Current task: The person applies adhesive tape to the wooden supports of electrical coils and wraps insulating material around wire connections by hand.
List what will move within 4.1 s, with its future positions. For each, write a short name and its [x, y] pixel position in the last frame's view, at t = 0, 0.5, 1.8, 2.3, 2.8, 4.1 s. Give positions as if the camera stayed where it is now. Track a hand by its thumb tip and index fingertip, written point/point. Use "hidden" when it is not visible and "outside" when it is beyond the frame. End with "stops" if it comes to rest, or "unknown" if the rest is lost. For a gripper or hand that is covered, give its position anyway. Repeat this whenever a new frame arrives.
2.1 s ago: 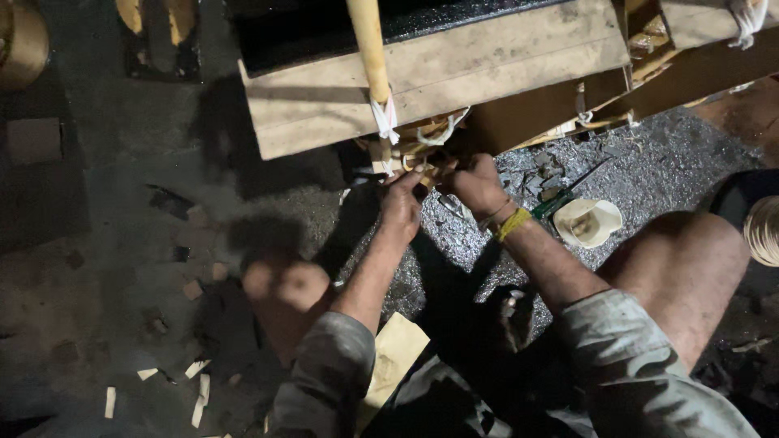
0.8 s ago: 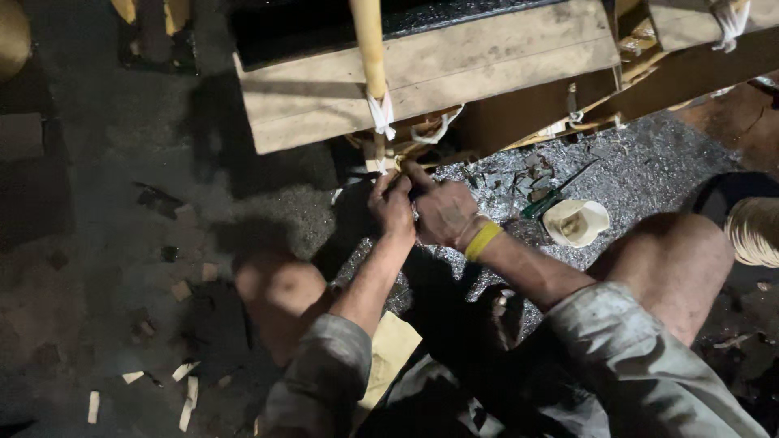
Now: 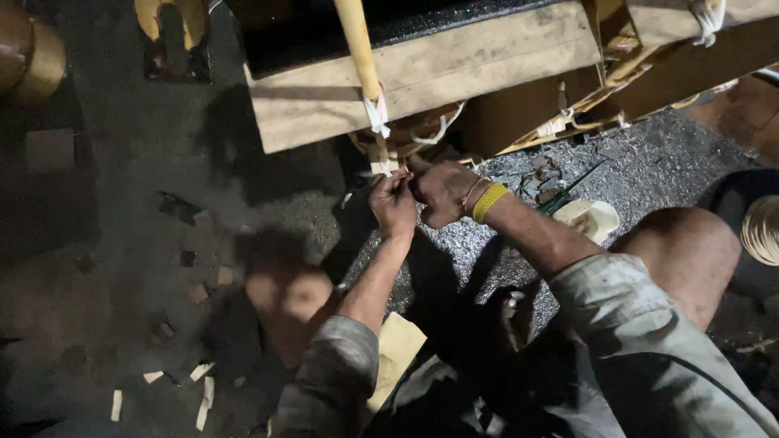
small tan insulating paper strip: [404, 172] [404, 166] [400, 166] [424, 165] [427, 169] [429, 169]
left hand: [405, 180]/[406, 168] [399, 180]/[397, 165] [382, 167]/[388, 159] [417, 164]/[420, 163] [414, 168]/[417, 163] [416, 173]/[422, 167]
right hand: [434, 216]/[430, 200] [433, 218]/[439, 202] [581, 216]/[609, 217] [607, 200]/[635, 192] [444, 218]/[442, 170] [431, 220]/[440, 161]

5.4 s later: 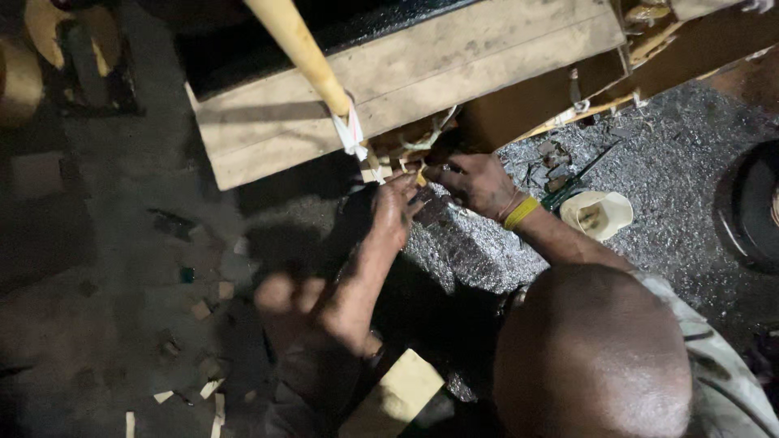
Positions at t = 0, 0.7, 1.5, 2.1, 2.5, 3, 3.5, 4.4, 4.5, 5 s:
small tan insulating paper strip: [421, 176] [411, 168] [400, 165] [400, 169] [417, 163] [409, 169] [410, 168] [401, 164] [404, 163] hidden
left hand: [406, 177]/[409, 169] [418, 179]/[416, 167] [409, 176]/[403, 162] [413, 191]/[395, 172] [413, 166]/[413, 162] [407, 170]/[412, 169] [415, 183]/[413, 171] [405, 166]/[417, 175] [408, 165]/[418, 169] [443, 217]/[458, 237]
right hand: [446, 189]/[424, 169] [428, 165]/[432, 160] [439, 225]/[446, 211] [439, 227]/[431, 211] [448, 197]/[437, 168] [438, 174]/[421, 161] [438, 175]/[424, 164] [508, 188]/[496, 177] [591, 215]/[565, 186] [479, 299]/[483, 269]

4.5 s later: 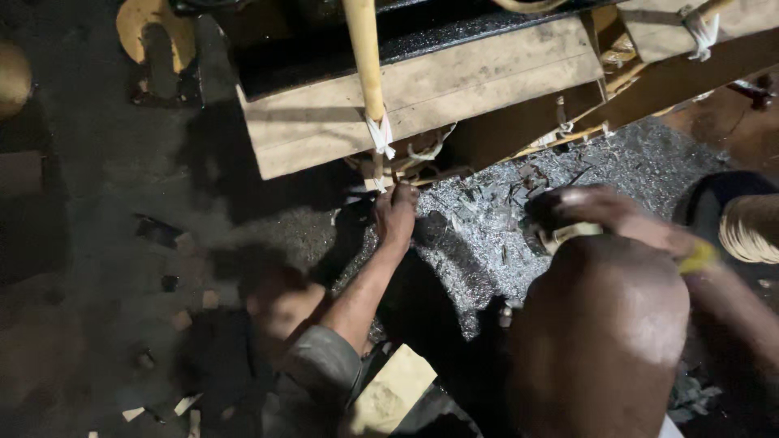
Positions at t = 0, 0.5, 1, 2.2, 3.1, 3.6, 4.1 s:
tan insulating paper piece: [392, 389] [392, 389] [439, 339] [469, 302] [639, 323] [626, 324] [622, 327]
long tan insulating paper sheet: hidden hidden hidden [387, 368] [378, 329] stops
left hand: [406, 184]/[414, 188] [439, 232]/[452, 252] [441, 349]/[436, 329] [410, 324]/[397, 320] [597, 307]/[596, 305] [565, 303]/[582, 300] [550, 302]/[569, 309]
right hand: [576, 234]/[552, 208] [471, 312]/[474, 285] [475, 300]/[464, 271] [481, 277]/[485, 251] [679, 328]/[688, 284] [662, 338]/[667, 314] [664, 348]/[656, 341]

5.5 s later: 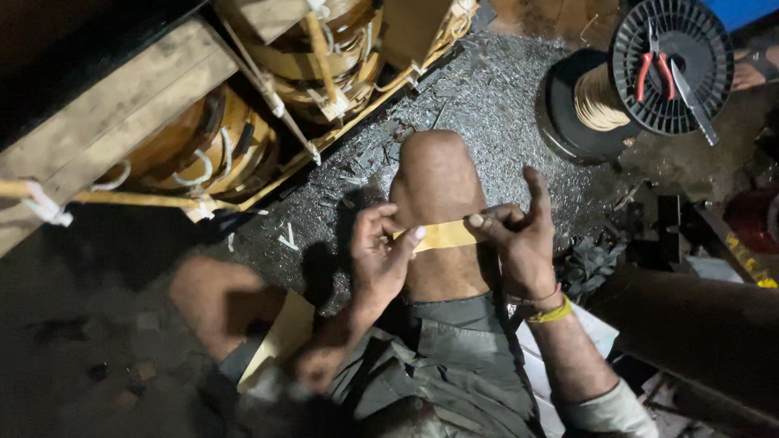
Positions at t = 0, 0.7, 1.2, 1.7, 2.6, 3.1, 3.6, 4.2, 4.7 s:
tan insulating paper piece: [443, 235] [618, 145] [388, 277] [367, 278] [255, 227] [278, 225] [290, 258] [294, 259] [299, 254]
left hand: [419, 231]/[396, 207] [443, 233]/[428, 198] [379, 284]/[382, 266] [366, 274]/[357, 239] [247, 215]/[256, 217] [266, 214]/[271, 203] [284, 254]/[296, 226] [291, 249]/[302, 226] [287, 245]/[299, 215]
right hand: [476, 221]/[528, 171] [582, 214]/[613, 164] [396, 277]/[391, 196] [384, 250]/[371, 176] [432, 198]/[440, 195] [362, 197]/[386, 161] [289, 240]/[262, 232] [289, 236]/[284, 232] [303, 204]/[260, 207]

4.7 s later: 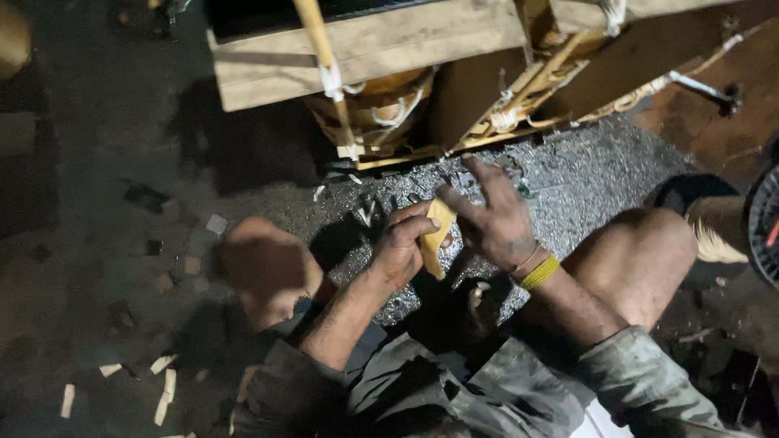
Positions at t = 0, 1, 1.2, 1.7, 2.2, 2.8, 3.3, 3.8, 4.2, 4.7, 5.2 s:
tan insulating paper piece: [436, 237] [406, 165] [410, 161] [412, 166] [416, 167] [403, 151] [398, 161] [399, 166] [407, 160] [390, 163] [406, 156]
left hand: [432, 225]/[452, 205] [396, 173]/[405, 155] [402, 169]/[409, 157] [396, 166]/[402, 158] [413, 169]/[409, 152] [394, 156]/[403, 146] [388, 155]/[394, 137] [401, 152]/[397, 135] [409, 150]/[416, 140] [383, 141]/[403, 141] [405, 154]/[408, 137]
right hand: [466, 198]/[438, 183] [401, 160]/[392, 133] [406, 150]/[403, 138] [433, 139]/[426, 126] [441, 131]/[445, 126] [405, 133]/[412, 128] [387, 155]/[390, 141] [377, 144]/[370, 141] [387, 138]/[374, 139] [377, 159]/[370, 144] [400, 141]/[389, 129]

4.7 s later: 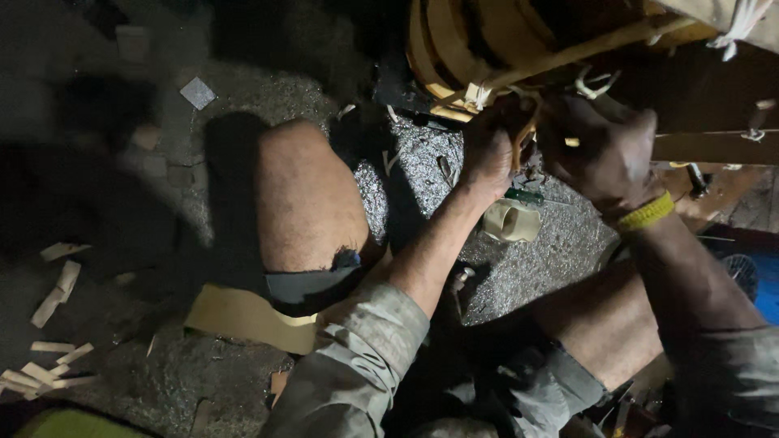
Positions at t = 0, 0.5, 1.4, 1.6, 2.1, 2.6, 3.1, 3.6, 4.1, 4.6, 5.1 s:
tan insulating paper piece: [525, 134] [526, 134] [547, 113] [544, 107] [543, 125] [541, 94] [530, 119] [555, 145] [560, 107] [557, 137] hidden
left hand: [521, 104]/[528, 116] [515, 129]/[529, 114] [532, 125]/[534, 112] [533, 118]/[534, 104] [543, 105]/[541, 103] [531, 101]/[535, 89] [522, 110]/[520, 117] [556, 138]/[551, 143] [542, 118]/[543, 110] [550, 113]/[554, 109] [541, 113]/[542, 91]
right hand: [544, 127]/[547, 106] [552, 119]/[547, 98] [555, 116]/[563, 98] [554, 109]/[563, 99] [550, 163]/[536, 141] [533, 144]/[555, 126] [542, 164]/[558, 96] [572, 136]/[561, 95] [565, 124]/[554, 102] [550, 173]/[554, 154] [539, 146]/[574, 141]

